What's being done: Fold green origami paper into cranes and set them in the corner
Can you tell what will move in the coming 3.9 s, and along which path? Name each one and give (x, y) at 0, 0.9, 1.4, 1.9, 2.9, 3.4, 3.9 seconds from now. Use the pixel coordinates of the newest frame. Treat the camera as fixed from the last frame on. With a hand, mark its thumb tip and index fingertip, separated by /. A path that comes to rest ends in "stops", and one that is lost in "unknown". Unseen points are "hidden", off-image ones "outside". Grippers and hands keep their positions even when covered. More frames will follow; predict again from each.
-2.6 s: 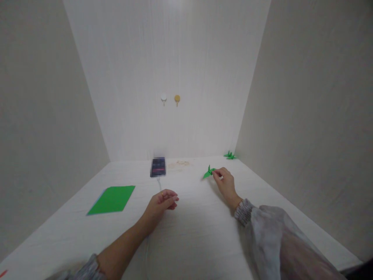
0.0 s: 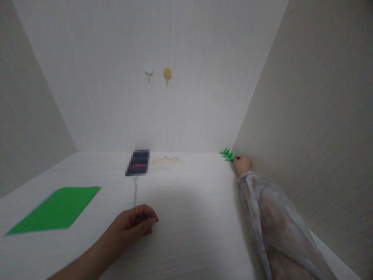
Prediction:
green origami paper sheet: (59, 208) (59, 208) (63, 206) (60, 206) (67, 200) (99, 179) (158, 211)
left hand: (157, 219)/(156, 221) (58, 235)/(62, 215) (11, 238)/(25, 234) outside/(12, 234) (20, 222)/(6, 233) outside/(22, 210) outside/(92, 279)
right hand: (235, 159)/(235, 159) (129, 218)/(128, 218) outside/(50, 279) outside outside outside/(49, 265) (139, 269)/(123, 269)

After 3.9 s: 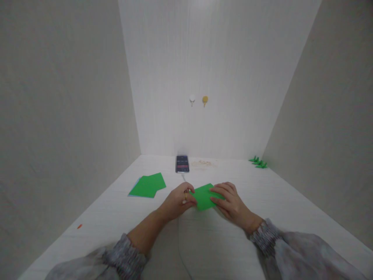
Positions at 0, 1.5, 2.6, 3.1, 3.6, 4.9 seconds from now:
green origami paper sheet: (206, 196) (208, 192) (207, 195) (207, 195) (207, 195) (207, 209)
left hand: (196, 202)/(197, 204) (205, 204)/(203, 201) (202, 194)/(200, 187) (202, 193)/(201, 190) (203, 193)/(201, 190) (203, 209)/(202, 209)
right hand: (216, 203)/(210, 201) (216, 200)/(215, 196) (215, 194)/(219, 187) (216, 194)/(219, 188) (216, 193)/(219, 189) (208, 207)/(206, 208)

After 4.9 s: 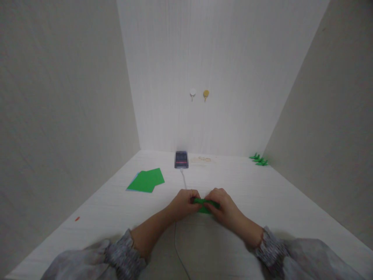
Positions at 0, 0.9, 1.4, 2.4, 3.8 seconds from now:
left hand: (201, 205)/(199, 204) (201, 189)/(199, 190) (199, 185)/(198, 187) (198, 185)/(198, 187) (203, 191)/(202, 194)
right hand: (206, 203)/(204, 204) (208, 193)/(207, 197) (208, 194)/(207, 197) (209, 194)/(208, 198) (209, 192)/(210, 198)

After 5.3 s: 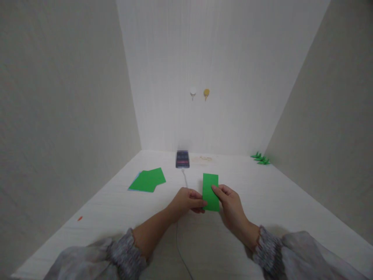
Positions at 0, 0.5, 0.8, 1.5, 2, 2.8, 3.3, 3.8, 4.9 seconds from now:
green origami paper sheet: (210, 192) (209, 189) (207, 191) (206, 194) (205, 196) (202, 205) (202, 205) (202, 207) (208, 200)
left hand: (208, 202)/(207, 206) (205, 197)/(202, 199) (203, 192)/(202, 188) (202, 189)/(201, 193) (203, 188)/(201, 186) (204, 189)/(201, 186) (205, 189)/(201, 185) (206, 190)/(203, 187) (204, 190)/(199, 194)
right hand: (214, 186)/(215, 193) (213, 187)/(212, 190) (211, 189)/(210, 192) (211, 189)/(209, 193) (210, 190)/(208, 196) (205, 197)/(204, 203) (205, 197)/(205, 203) (205, 196)/(203, 200) (212, 190)/(208, 192)

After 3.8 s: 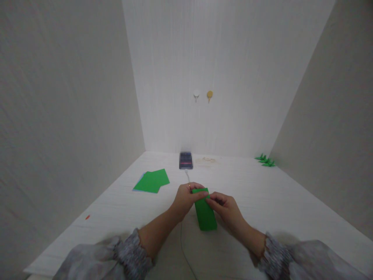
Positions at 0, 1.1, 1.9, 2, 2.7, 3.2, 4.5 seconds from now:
green origami paper sheet: (205, 210) (210, 204) (212, 197) (213, 198) (214, 194) (214, 194) (208, 194)
left hand: (208, 194)/(205, 190) (206, 193)/(201, 197) (208, 199)/(205, 201) (209, 200)/(206, 201) (211, 208)/(206, 207) (209, 202)/(208, 204) (202, 191)/(204, 188)
right hand: (207, 199)/(206, 203) (214, 193)/(211, 196) (217, 189)/(215, 193) (217, 189)/(215, 193) (219, 187)/(217, 192) (219, 187)/(216, 190) (213, 194)/(208, 191)

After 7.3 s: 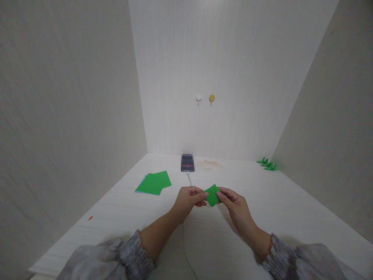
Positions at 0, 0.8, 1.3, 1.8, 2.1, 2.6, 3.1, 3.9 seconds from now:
green origami paper sheet: (213, 195) (215, 202) (214, 201) (215, 202) (215, 204) (213, 202) (214, 200) (210, 213)
left hand: (208, 193)/(207, 195) (210, 198)/(208, 198) (210, 197)/(208, 197) (210, 198)/(209, 200) (210, 198)/(208, 201) (208, 195)/(206, 198) (208, 194)/(206, 198) (211, 200)/(209, 200)
right hand: (218, 193)/(215, 189) (217, 194)/(215, 198) (218, 194)/(214, 198) (218, 194)/(216, 201) (219, 194)/(218, 203) (219, 192)/(213, 196) (219, 193)/(216, 197) (213, 201)/(212, 209)

